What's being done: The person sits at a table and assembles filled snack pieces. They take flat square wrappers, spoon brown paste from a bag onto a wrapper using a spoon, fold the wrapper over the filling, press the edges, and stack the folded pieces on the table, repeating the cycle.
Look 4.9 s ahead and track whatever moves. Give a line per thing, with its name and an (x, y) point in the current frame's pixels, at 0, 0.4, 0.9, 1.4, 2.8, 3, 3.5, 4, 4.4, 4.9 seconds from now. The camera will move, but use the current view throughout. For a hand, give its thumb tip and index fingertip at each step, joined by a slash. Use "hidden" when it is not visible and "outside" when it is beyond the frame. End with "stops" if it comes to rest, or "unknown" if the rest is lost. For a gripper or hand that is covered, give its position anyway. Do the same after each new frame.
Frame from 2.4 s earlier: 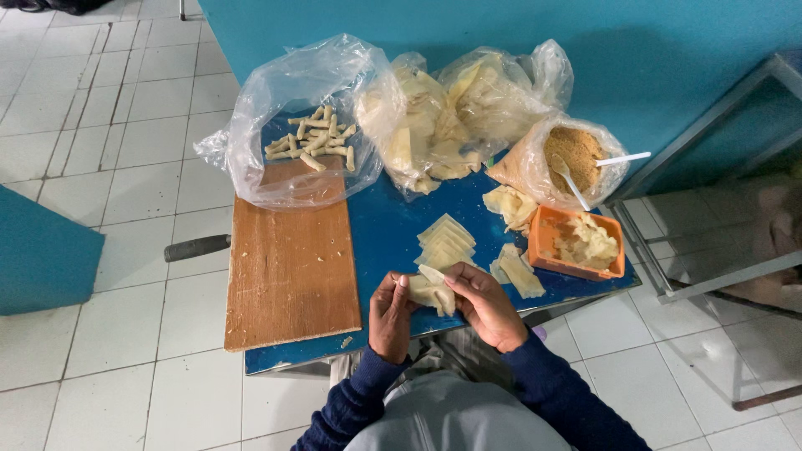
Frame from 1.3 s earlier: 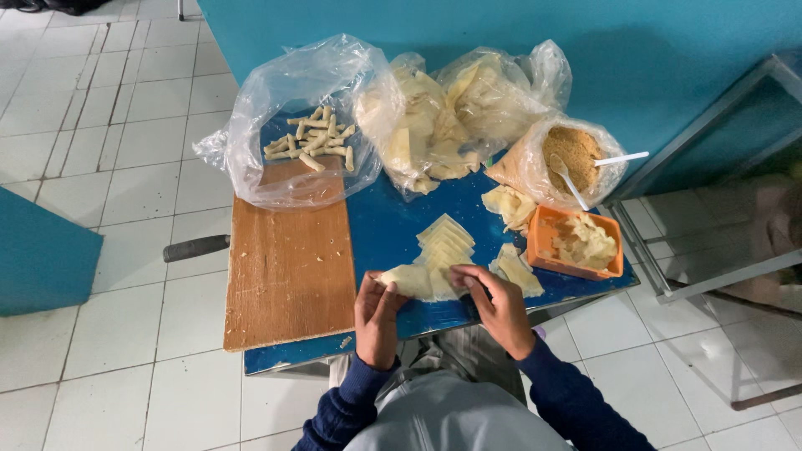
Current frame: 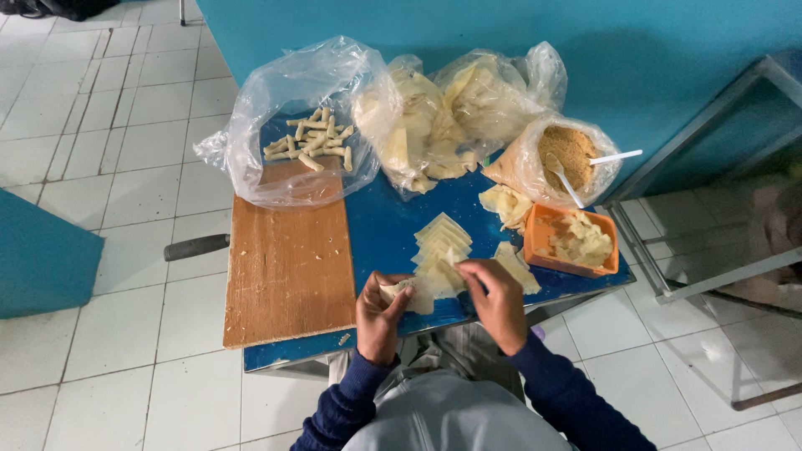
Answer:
pale square wrapper: (409, 294) (404, 291) (435, 296) (438, 297) (450, 300) (437, 303) (440, 312) (442, 312) stops
small wrapper scrap: (451, 257) (479, 270) stops
left hand: (410, 289)/(394, 290) (403, 290)/(386, 286) (427, 297)/(405, 281) (433, 306)/(425, 281) (418, 310)/(419, 287) (426, 310)/(422, 290) (428, 304)/(430, 282) (431, 313)/(432, 292) (440, 334)/(446, 303) (440, 336)/(449, 305)
right hand: (468, 274)/(465, 264) (446, 313)/(433, 297) (445, 296)/(451, 297) (446, 295)/(454, 280) (470, 292)/(463, 287) (455, 291)/(446, 289) (451, 310)/(458, 298) (455, 311)/(459, 298) (591, 208)/(586, 203) (558, 276)/(576, 241)

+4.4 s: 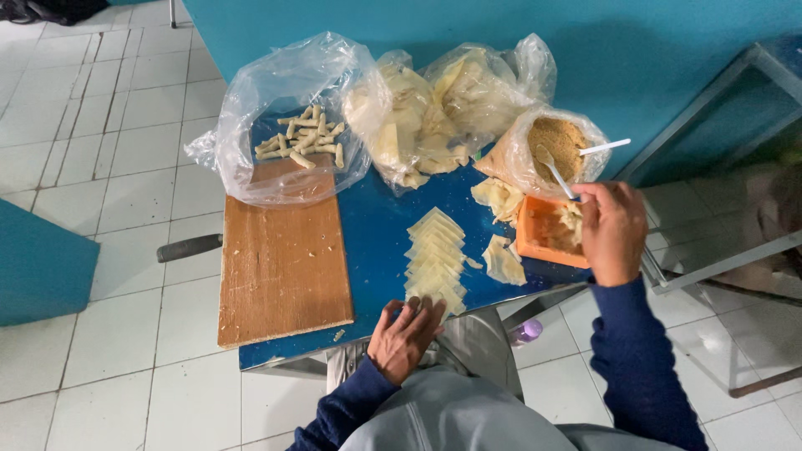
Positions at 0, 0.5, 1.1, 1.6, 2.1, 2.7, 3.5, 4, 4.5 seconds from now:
right hand: (583, 199)/(578, 194) (552, 268)/(570, 232) (559, 268)/(585, 226) (554, 263)/(570, 226) (526, 272)/(528, 234) (472, 306)/(439, 272) (474, 300)/(437, 283) (477, 286)/(432, 268) (495, 266)/(452, 239)

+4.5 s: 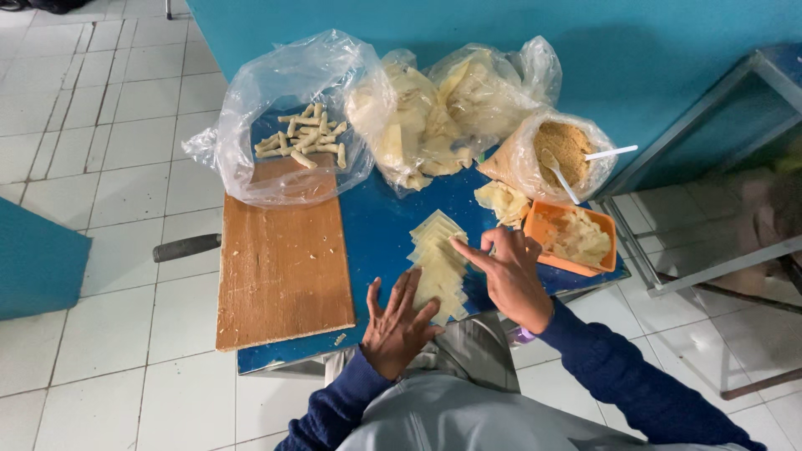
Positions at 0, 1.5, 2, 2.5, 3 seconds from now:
left hand: (439, 330)/(435, 302) (436, 288)/(424, 269) (442, 286)/(427, 265) stops
right hand: (495, 269)/(453, 242) (477, 253)/(443, 226) (466, 247)/(427, 228) (462, 235)/(427, 215) (461, 225)/(424, 207)

